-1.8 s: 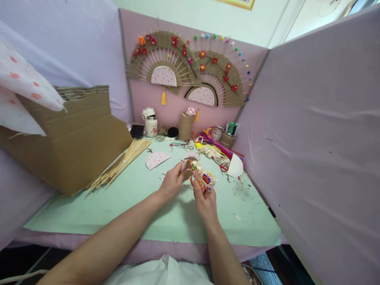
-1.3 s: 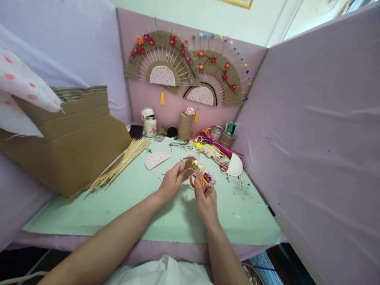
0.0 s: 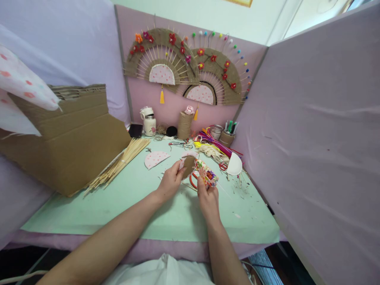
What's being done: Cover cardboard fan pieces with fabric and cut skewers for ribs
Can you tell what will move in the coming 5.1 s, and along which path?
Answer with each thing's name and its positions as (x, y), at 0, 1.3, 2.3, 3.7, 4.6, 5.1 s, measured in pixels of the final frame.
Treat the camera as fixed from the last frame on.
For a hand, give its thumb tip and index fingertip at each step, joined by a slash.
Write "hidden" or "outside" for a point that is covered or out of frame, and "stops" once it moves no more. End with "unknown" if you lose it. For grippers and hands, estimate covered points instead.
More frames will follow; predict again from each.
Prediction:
floral hot glue gun: (207, 176) (236, 175) (254, 199) stops
cardboard semicircle covered in pink dotted fabric: (188, 165) (184, 166) (192, 176) (187, 176) (189, 180) (189, 187)
left hand: (185, 168)/(187, 166) (181, 161)/(182, 158) (188, 172)/(193, 168) (189, 169)/(189, 168) (190, 173)/(192, 172) (193, 181)/(194, 181)
right hand: (200, 176)/(195, 173) (227, 176)/(228, 172) (194, 152)/(190, 162) (193, 163)/(193, 167) (193, 164)/(193, 168) (194, 166)/(193, 172)

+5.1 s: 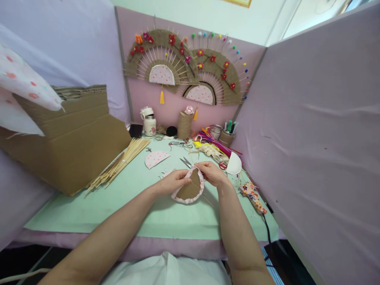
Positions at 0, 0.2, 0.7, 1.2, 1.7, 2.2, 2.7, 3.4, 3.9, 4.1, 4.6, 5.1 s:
cardboard semicircle covered in pink dotted fabric: (189, 186) (189, 186) (188, 184) (187, 188) (186, 185) (187, 183) (186, 176) (184, 171) stops
left hand: (193, 180)/(194, 180) (191, 179)/(193, 179) (191, 177)/(193, 177) (191, 181)/(194, 182) (190, 179)/(193, 179) (189, 177)/(192, 176) (187, 169)/(189, 166) (182, 160)/(182, 159) (182, 162)/(180, 163) (180, 160)/(178, 161) (173, 154)/(175, 154) (184, 164)/(182, 164)
right hand: (194, 165)/(193, 171) (191, 165)/(194, 171) (192, 164)/(194, 170) (193, 163)/(194, 171) (195, 161)/(193, 170) (194, 162)/(194, 171) (192, 162)/(194, 168) (187, 164)/(189, 167) (185, 165)/(186, 168) stops

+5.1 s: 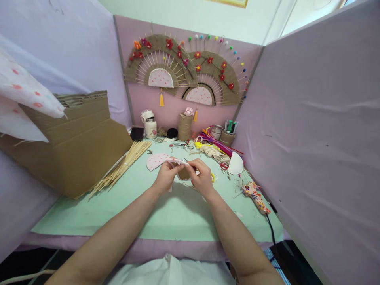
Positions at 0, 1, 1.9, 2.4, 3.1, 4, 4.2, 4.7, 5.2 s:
cardboard semicircle covered in pink dotted fabric: (183, 172) (192, 179) (184, 174) (182, 174) (176, 170) (177, 176) (176, 177) stops
scissors with red and yellow handles: (210, 177) (210, 177) (210, 177) (210, 177) (197, 169) (193, 163) (188, 166) stops
left hand: (185, 165)/(183, 165) (184, 167)/(187, 161) (181, 162)/(179, 161) (176, 158)/(176, 158) (168, 154)/(167, 155) (173, 158)/(171, 157) (172, 158)/(170, 158) (173, 159)/(172, 157) (173, 159)/(173, 159)
right hand: (187, 166)/(186, 168) (184, 168)/(184, 173) (185, 170)/(185, 170) (195, 161)/(192, 160) (198, 171)/(203, 175) (189, 168)/(194, 163) (187, 172)/(191, 167) (187, 173)/(190, 168) (186, 174)/(192, 171)

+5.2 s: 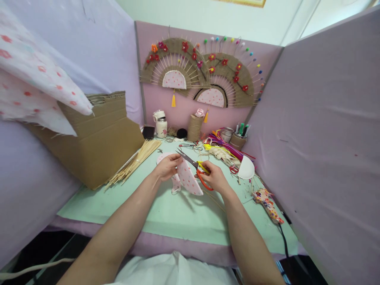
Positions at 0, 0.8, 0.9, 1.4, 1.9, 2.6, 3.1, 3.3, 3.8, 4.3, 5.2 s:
cardboard semicircle covered in pink dotted fabric: (188, 178) (188, 179) (188, 181) (196, 187) (197, 184) (197, 170) (198, 176) (198, 178) (199, 168) (184, 151) (175, 142)
scissors with red and yellow handles: (198, 167) (203, 171) (203, 171) (210, 177) (210, 177) (210, 177) (210, 177) (210, 177) (210, 177) (205, 172) (212, 170)
left hand: (185, 159)/(184, 158) (186, 159)/(184, 158) (187, 160)/(185, 159) (196, 167)/(193, 165) stops
right hand: (196, 174)/(202, 171) (206, 174)/(208, 174) (205, 168)/(205, 170) (196, 167)/(195, 170) (200, 164)/(200, 167) (211, 157)/(209, 159) (218, 158)/(219, 153) (209, 161)/(207, 159) (213, 158)/(210, 159) (207, 178)/(211, 178) (214, 181)/(221, 170)

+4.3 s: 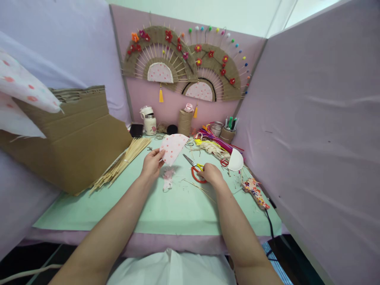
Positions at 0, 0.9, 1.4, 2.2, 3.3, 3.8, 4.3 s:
cardboard semicircle covered in pink dotted fabric: (173, 148) (163, 139) (184, 173) (186, 191) stops
scissors with red and yellow handles: (196, 168) (200, 165) (215, 165) (197, 171) (197, 173) (185, 155) (176, 159)
left hand: (167, 149)/(164, 150) (160, 145)/(162, 145) (180, 168)/(180, 165) (179, 160)/(180, 162) (178, 161)/(177, 163) (182, 161)/(183, 163) (181, 162)/(182, 163)
right hand: (199, 173)/(202, 173) (205, 176)/(211, 164) (211, 170)/(223, 165) (202, 179)/(208, 170) (202, 180)/(209, 171) (197, 154)/(187, 161) (186, 159)/(176, 164)

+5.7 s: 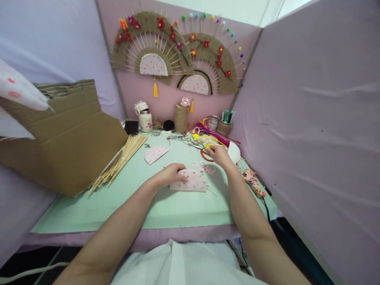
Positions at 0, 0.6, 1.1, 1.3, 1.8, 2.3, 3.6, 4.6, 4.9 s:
cardboard semicircle covered in pink dotted fabric: (189, 180) (161, 144) (162, 145) (170, 148) (182, 159) (176, 157) (187, 158) (193, 146) (183, 157)
second cardboard semicircle covered in pink dotted fabric: (156, 154) (156, 154) (156, 154) (156, 154) (156, 154) (156, 154) (153, 154) (178, 156) (181, 163)
pink dotted fabric scraps: hidden (168, 174) (203, 195) hidden hidden hidden hidden hidden hidden
left hand: (188, 180)/(185, 175) (158, 142)/(157, 141) (159, 143)/(158, 142) (166, 145)/(166, 145) (180, 156)/(175, 150) (176, 152)/(174, 152) (171, 156)/(166, 147) (181, 163)/(175, 141) (187, 167)/(178, 144)
right hand: (207, 149)/(207, 154) (165, 179)/(171, 158) (205, 191)/(203, 193) (237, 233)/(232, 237) (207, 163)/(206, 165) (183, 151)/(182, 152) (191, 152)/(190, 151) (198, 143)/(198, 142) (188, 150)/(190, 152)

